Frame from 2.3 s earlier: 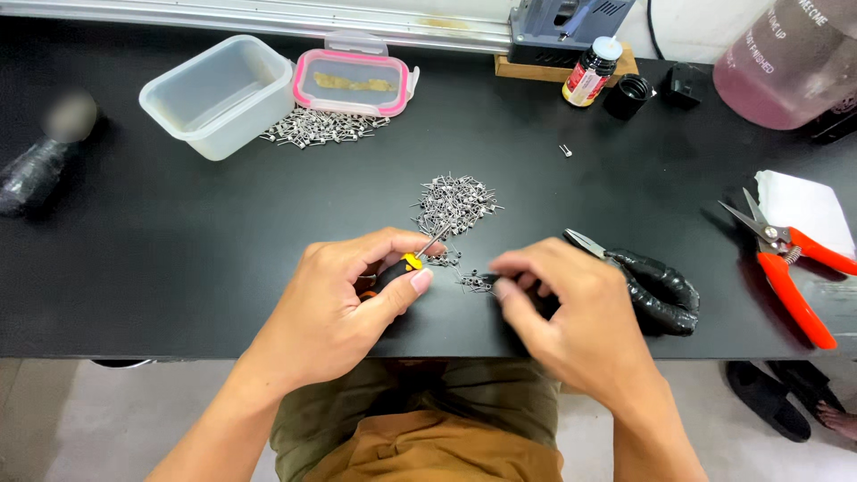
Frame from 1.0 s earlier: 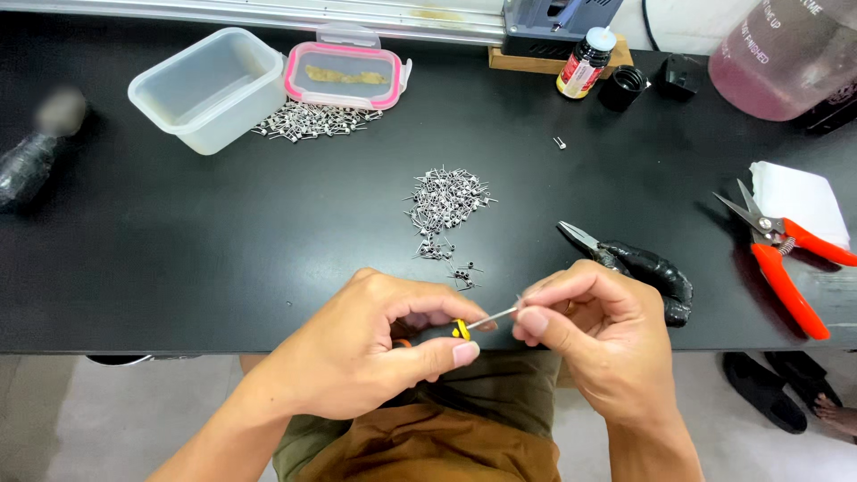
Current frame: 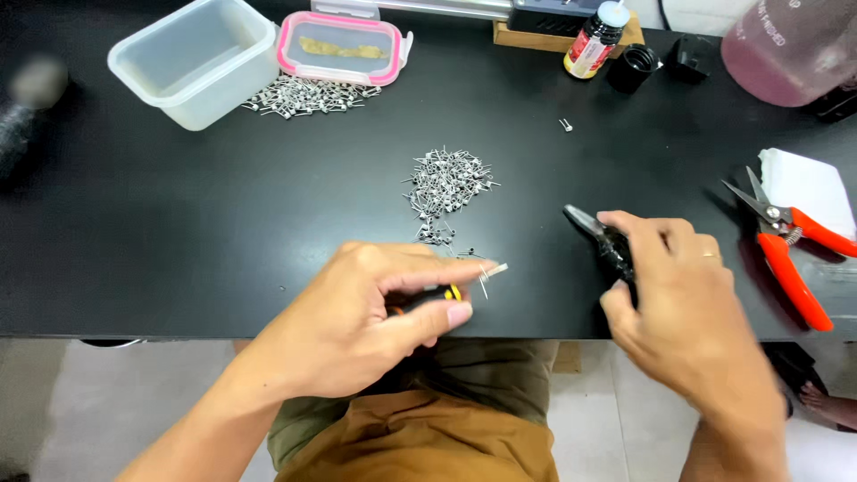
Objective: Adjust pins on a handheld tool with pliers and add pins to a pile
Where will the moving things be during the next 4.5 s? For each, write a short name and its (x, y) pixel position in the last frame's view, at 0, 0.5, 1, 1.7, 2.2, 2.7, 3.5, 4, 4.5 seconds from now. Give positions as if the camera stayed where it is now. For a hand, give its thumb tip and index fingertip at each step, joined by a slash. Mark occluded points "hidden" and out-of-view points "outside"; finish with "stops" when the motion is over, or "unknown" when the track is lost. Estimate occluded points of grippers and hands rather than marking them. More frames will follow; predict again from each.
yellow and black screwdriver: (447, 293) (446, 256) (447, 260) (449, 268) (451, 277) (450, 280) (452, 292) (436, 294) hidden
pliers with black taped handles: (613, 252) (547, 291) (544, 296) (572, 312) (569, 316) (570, 319) (571, 329) stops
small metal spring pin: (485, 277) (478, 221) (477, 225) (485, 243) (484, 256) (484, 260) (485, 280) (479, 279) (473, 284)
left hand: (464, 308)/(498, 274) (465, 271)/(492, 207) (463, 275)/(489, 210) (463, 278)/(478, 233) (465, 287)/(479, 243) (466, 294)/(483, 248) (460, 305)/(490, 284) (456, 302)/(475, 289) (460, 284)/(465, 297)
right hand: (623, 292)/(608, 218) (535, 292)/(535, 243) (532, 294)/(530, 248) (556, 311)/(549, 269) (552, 323)/(541, 278) (551, 330)/(542, 281) (561, 322)/(545, 283) (563, 332)/(544, 284) (561, 332)/(541, 287)

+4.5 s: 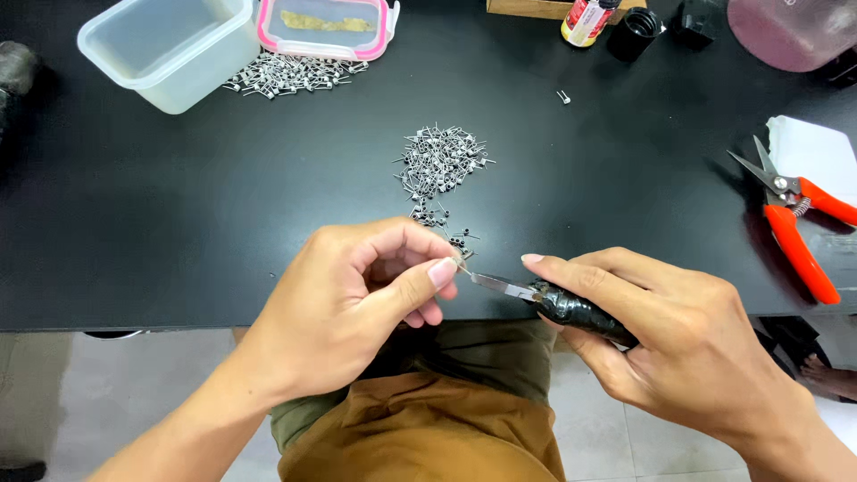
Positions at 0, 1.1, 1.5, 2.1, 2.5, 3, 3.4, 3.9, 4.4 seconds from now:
pliers with black taped handles: (562, 305) (596, 336) (561, 359) (559, 367) (559, 365) (598, 337) (580, 359) (554, 365) (552, 373)
small metal spring pin: (463, 266) (439, 294) (448, 347) (451, 357) (446, 354) (434, 356) (447, 358) (447, 357) (437, 382)
left hand: (449, 266)/(455, 280) (432, 299)/(434, 290) (446, 340)/(442, 329) (448, 331)/(445, 336) (440, 327)/(437, 337) (436, 341)/(426, 336) (440, 336)/(434, 340) (437, 328)/(431, 338) (433, 367)/(427, 364)
right hand: (557, 313)/(534, 267) (561, 345)/(563, 284) (554, 334)/(516, 307) (551, 342)/(510, 312) (561, 340)/(508, 311) (572, 309)/(548, 279) (558, 333)/(529, 297) (560, 345)/(507, 311) (552, 367)/(488, 333)

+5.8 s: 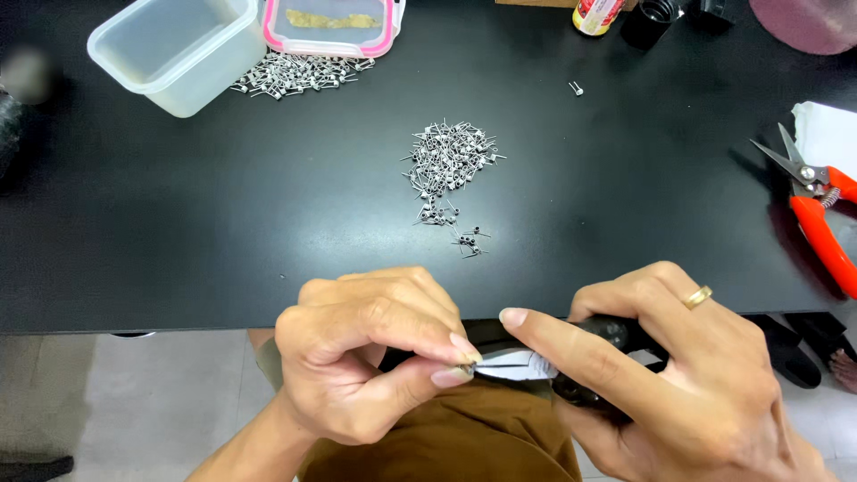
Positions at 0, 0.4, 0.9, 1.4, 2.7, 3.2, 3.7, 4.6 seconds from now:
yellow and black screwdriver: hidden hidden (441, 321) (455, 316) (424, 278) (429, 278) (424, 281) (417, 298)
pliers with black taped handles: (573, 370) (576, 366) (591, 318) (575, 295) (479, 361) (481, 366) (477, 380) (553, 311)
small metal spring pin: (467, 368) (462, 366) (498, 331) (511, 308) (469, 273) (476, 271) (469, 273) (464, 298)
left hand: (469, 356)/(458, 355) (463, 357)/(455, 351) (490, 331)/(487, 325) (477, 337)/(524, 323) (447, 290)/(465, 273) (454, 297)/(476, 274) (446, 298)/(467, 277) (440, 320)/(468, 298)
right hand: (581, 339)/(516, 317) (590, 337)/(526, 317) (535, 328)/(542, 291) (519, 313)/(530, 285) (477, 364)/(442, 345) (478, 370)/(437, 345) (477, 394)/(437, 362) (548, 315)/(529, 288)

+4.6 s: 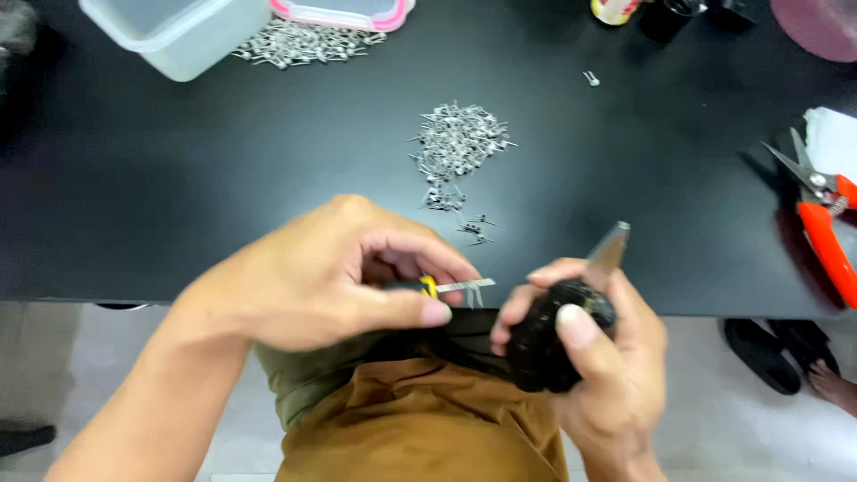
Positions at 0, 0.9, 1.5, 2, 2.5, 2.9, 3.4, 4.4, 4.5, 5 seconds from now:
yellow and black screwdriver: (423, 287) (344, 183) (387, 216) (428, 236) (476, 297) (477, 305) (470, 290) (467, 230) (467, 231) (462, 244)
pliers with black taped handles: (573, 308) (649, 308) (630, 220) (658, 221) (658, 221) (658, 221) (629, 232) (566, 269) (564, 270) (591, 293)
small metal spring pin: (473, 289) (377, 203) hidden hidden hidden hidden hidden hidden hidden hidden
small metal spring pin: hidden hidden hidden (487, 241) (546, 262) (527, 284) (514, 277) (500, 191) (499, 192) (500, 214)
left hand: (447, 310)/(476, 290) (390, 236)/(370, 149) (403, 230)/(424, 212) (446, 253)/(459, 242) (498, 322)/(520, 302) (500, 329)/(526, 313) (487, 309)/(523, 273) (484, 250)/(508, 181) (484, 250)/(508, 182) (481, 262)/(508, 203)
right hand: (559, 311)/(537, 283) (623, 315)/(606, 280) (579, 238)/(592, 186) (495, 256)/(499, 253) (543, 277)/(556, 271) (534, 296)/(537, 290) (624, 273)/(618, 195) (554, 265)/(558, 208) (553, 266)/(558, 211) (581, 287)/(581, 238)

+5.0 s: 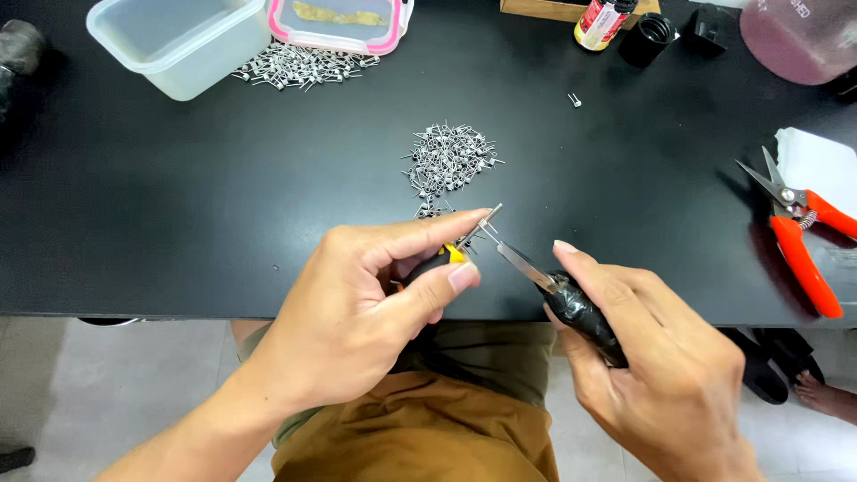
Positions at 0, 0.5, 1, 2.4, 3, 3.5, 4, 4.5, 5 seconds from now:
yellow and black screwdriver: (450, 256) (450, 262) (447, 273) (431, 291) hidden hidden hidden hidden hidden
pliers with black taped handles: (570, 301) (574, 297) (567, 305) (567, 304) (567, 308) (566, 337) (563, 356) (610, 299) (620, 325)
small metal spring pin: (486, 228) (492, 244) (484, 257) (461, 260) (463, 260) (465, 258) (447, 317) (461, 354) (467, 366)
left hand: (468, 273)/(493, 217) (463, 274)/(496, 241) (455, 286)/(488, 258) (449, 265)/(456, 278) (449, 263)/(459, 268) (447, 259)/(456, 258) (445, 324)/(441, 309) (463, 342)/(457, 336) (468, 350)/(467, 345)
right hand: (564, 296)/(562, 250) (564, 285)/(552, 247) (568, 294)/(546, 253) (570, 306)/(540, 261) (565, 313)/(543, 266) (558, 353)/(541, 279) (568, 367)/(549, 284) (625, 347)/(570, 271) (633, 371)/(560, 285)

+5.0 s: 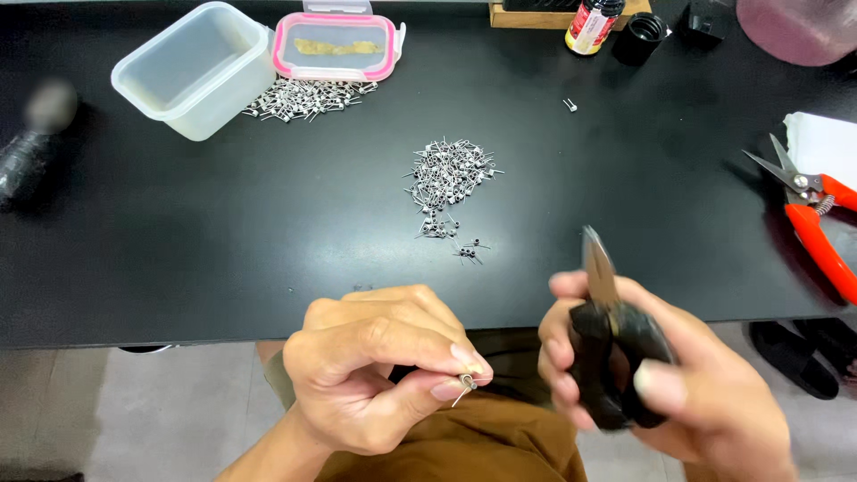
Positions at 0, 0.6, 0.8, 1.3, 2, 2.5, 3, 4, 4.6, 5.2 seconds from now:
pliers with black taped handles: (613, 335) (586, 378) (578, 378) (572, 378) (571, 375) (610, 343) (612, 345) (566, 377) (573, 391) (576, 381)
small metal spring pin: (466, 383) (470, 380) (470, 383) (470, 372) (465, 374) (449, 372) (464, 376) (462, 375) (460, 397) (468, 383)
left hand: (466, 367)/(464, 362) (467, 370)/(466, 360) (467, 373)/(465, 363) (459, 347)/(457, 354) (454, 350)/(453, 353) (449, 354)/(441, 351) (456, 354)/(450, 357) (449, 347)/(446, 360) (453, 380)/(450, 378) (471, 374)/(460, 368)
right hand: (634, 379)/(562, 296) (607, 344)/(540, 332) (608, 350)/(531, 335) (608, 358)/(527, 330) (606, 354)/(528, 328) (605, 328)/(559, 290) (609, 332)/(565, 291) (580, 362)/(521, 326) (576, 383)/(510, 352) (603, 354)/(527, 329)

